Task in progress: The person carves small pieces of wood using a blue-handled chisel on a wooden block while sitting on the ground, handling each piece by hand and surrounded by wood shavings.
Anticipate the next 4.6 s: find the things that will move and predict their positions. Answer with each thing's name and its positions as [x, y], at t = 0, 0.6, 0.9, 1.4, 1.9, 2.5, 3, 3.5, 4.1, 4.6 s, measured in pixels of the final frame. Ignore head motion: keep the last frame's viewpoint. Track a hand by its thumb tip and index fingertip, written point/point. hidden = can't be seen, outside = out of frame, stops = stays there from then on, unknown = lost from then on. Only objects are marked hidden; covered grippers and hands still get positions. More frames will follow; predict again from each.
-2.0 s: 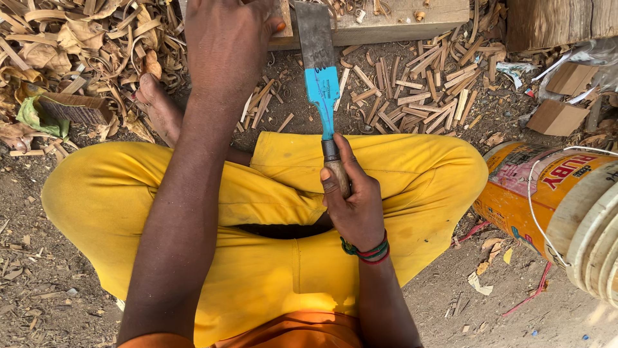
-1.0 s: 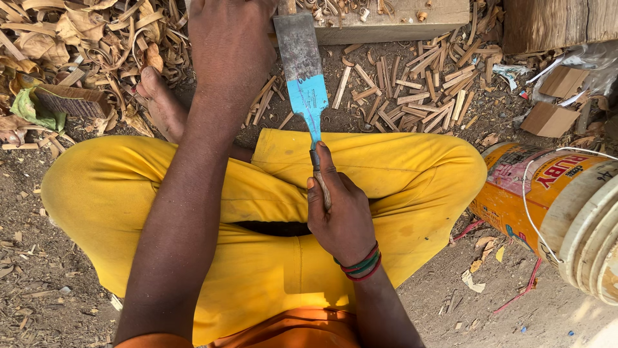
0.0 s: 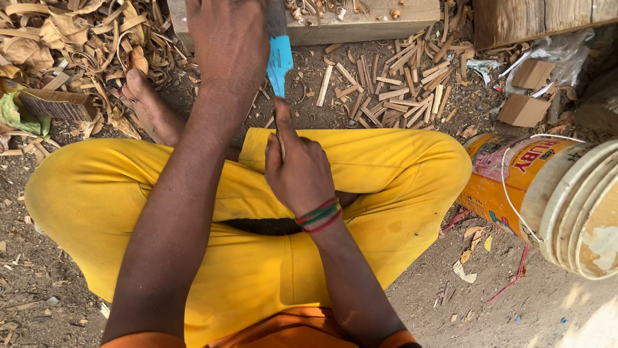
blue-painted chisel with wooden handle: [278, 77] [318, 79] [283, 86] [282, 53] [311, 72] [303, 87] [304, 89] stops
small thin wooden strip: hidden [266, 3] hidden hidden hidden outside outside [253, 7] [262, 6] [260, 32]
right hand: [271, 131]/[279, 86] [308, 141]/[321, 106] [288, 153]/[295, 114] [271, 120]/[279, 76] [305, 134]/[317, 102] [305, 146]/[314, 115] [305, 148]/[314, 116] [299, 148]/[312, 112] [297, 151]/[313, 112] [295, 150]/[312, 112]

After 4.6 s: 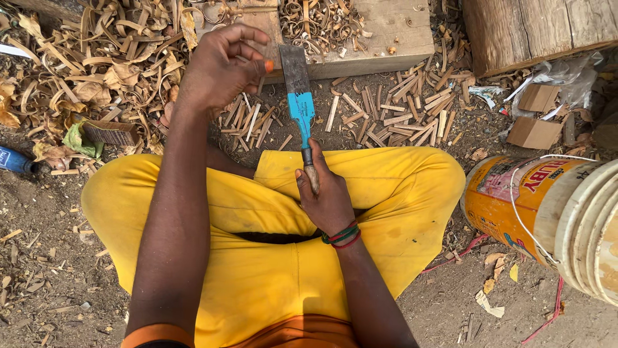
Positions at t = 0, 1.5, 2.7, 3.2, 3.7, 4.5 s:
blue-painted chisel with wooden handle: [303, 121] [484, 110] [523, 117] [535, 116] [530, 121] [528, 120]
left hand: [262, 68]/[266, 44] [297, 126]/[289, 113] [398, 117]/[399, 113] [408, 129]/[434, 126] [399, 108]/[417, 106] [416, 100]/[414, 99]
right hand: [297, 172]/[312, 138] [454, 170]/[479, 138] [480, 174]/[494, 140] [486, 171]/[504, 139] stops

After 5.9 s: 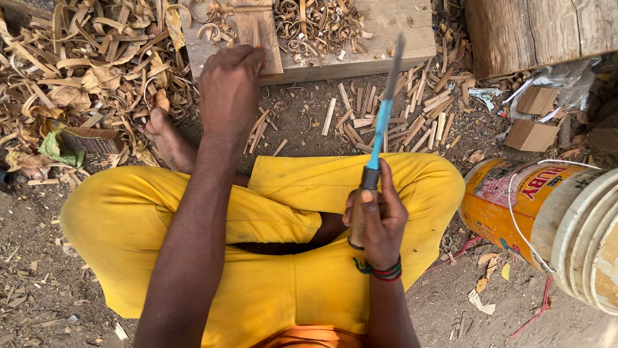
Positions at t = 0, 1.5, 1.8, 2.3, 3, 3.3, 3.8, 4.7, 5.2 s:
blue-painted chisel with wooden handle: [381, 126] [283, 127] [282, 127] [285, 124] [285, 115] [272, 75] [263, 38] [295, 132] [288, 127]
small thin wooden strip: [257, 35] [271, 36] [270, 37] [270, 37] [263, 33] [260, 31] [264, 35] [271, 43] [273, 37]
left hand: [253, 60]/[260, 50] [236, 60]/[256, 29] [239, 62]/[255, 36] [239, 64]/[256, 30] [251, 54]/[268, 37] [313, 112]/[341, 115] [310, 76]/[332, 81] [251, 58]/[259, 35] [248, 60]/[259, 35]
right hand: [366, 192]/[379, 160] [292, 192]/[299, 156] [291, 191]/[297, 156] [294, 181]/[299, 150] [295, 173]/[300, 139] [290, 182]/[296, 144] [273, 146]/[281, 109] [300, 192]/[306, 160] [295, 188]/[300, 153]

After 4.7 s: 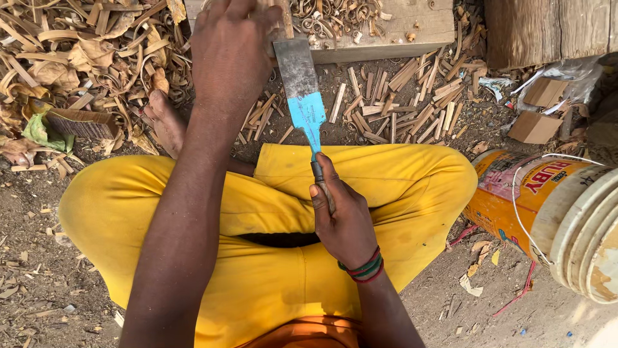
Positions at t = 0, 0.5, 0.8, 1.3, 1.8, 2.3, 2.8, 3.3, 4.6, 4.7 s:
blue-painted chisel with wooden handle: [310, 124] [304, 118] [302, 116] [302, 116] [303, 114] [309, 129] [298, 100] [299, 111] [294, 98] [292, 85]
small thin wooden strip: [287, 21] [288, 14] [287, 13] [287, 14] [285, 13] [273, 11] hidden hidden hidden hidden
left hand: [262, 37]/[274, 11] [258, 39]/[273, 11] [256, 38]/[273, 9] [256, 39]/[271, 9] [251, 38]/[268, 7] [345, 90]/[375, 95] [332, 60]/[366, 67] [330, 64]/[364, 72] [322, 24]/[346, 20] [274, 27]/[301, 9]
right hand: [313, 188]/[321, 154] [309, 184]/[316, 147] [308, 183]/[315, 146] [309, 183]/[315, 147] [309, 177]/[314, 143] [312, 175]/[318, 140] [296, 151]/[300, 112] [295, 156]/[298, 119] [283, 143]/[292, 97] [289, 146]/[305, 97]

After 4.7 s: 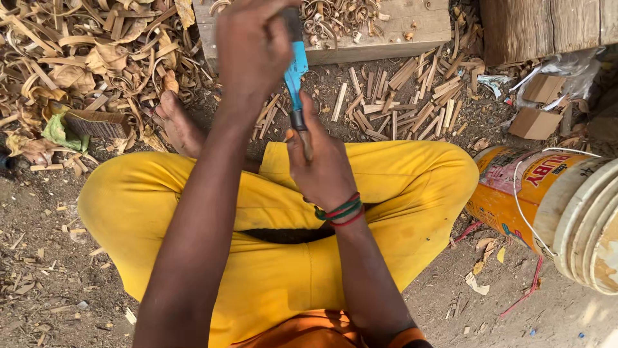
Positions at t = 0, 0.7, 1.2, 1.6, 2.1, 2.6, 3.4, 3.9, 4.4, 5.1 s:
blue-painted chisel with wooden handle: [294, 75] [330, 112] [310, 110] [306, 104] [296, 60] [302, 79] [336, 100] [337, 100] [337, 100] [332, 100]
small thin wooden strip: hidden [279, 17] [292, 16] [288, 16] [282, 17] [277, 17] [283, 19] hidden hidden hidden
left hand: [275, 21]/[301, 3] [255, 27]/[257, 16] [246, 30]/[262, 10] unknown
right hand: [291, 135]/[306, 87] [331, 176]/[340, 144] [317, 175]/[324, 141] [314, 169]/[319, 130] [298, 153]/[305, 118] [304, 143]/[311, 110] [335, 157]/[344, 127] [337, 159]/[347, 130] [336, 160]/[346, 131] [332, 161]/[342, 130]

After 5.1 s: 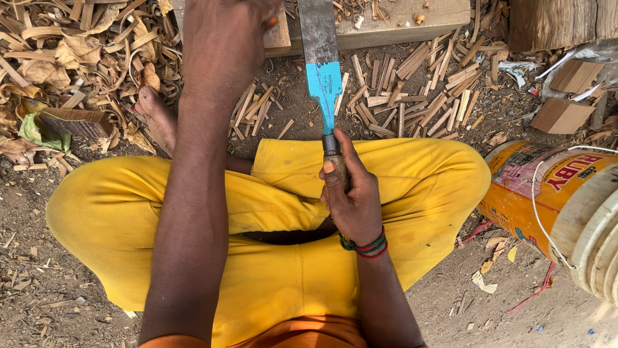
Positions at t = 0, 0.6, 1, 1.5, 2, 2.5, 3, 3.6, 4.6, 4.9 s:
blue-painted chisel with wooden handle: [326, 99] [320, 101] [309, 105] [310, 105] [307, 121] [297, 116] [298, 115] [282, 68] [327, 114] [306, 123]
small thin wooden strip: hidden hidden hidden hidden [278, 14] hidden hidden [267, 7] [271, 10] [280, 19]
left hand: [272, 18]/[267, 9] [254, 19]/[267, 3] [252, 19]/[256, 7] [259, 18]/[259, 9] [242, 37]/[255, 16] [247, 34]/[253, 17] [242, 38]/[249, 17] [336, 103]/[369, 101] [239, 20]/[243, 8] [247, 27]/[253, 8]
right hand: [326, 166]/[338, 131] [321, 171]/[332, 135] [313, 173]/[322, 137] [311, 177]/[323, 135] [311, 186]/[320, 148] [306, 184]/[314, 147] [307, 181]/[314, 145] [301, 179]/[309, 140] [327, 195]/[342, 148] [319, 195]/[325, 156]

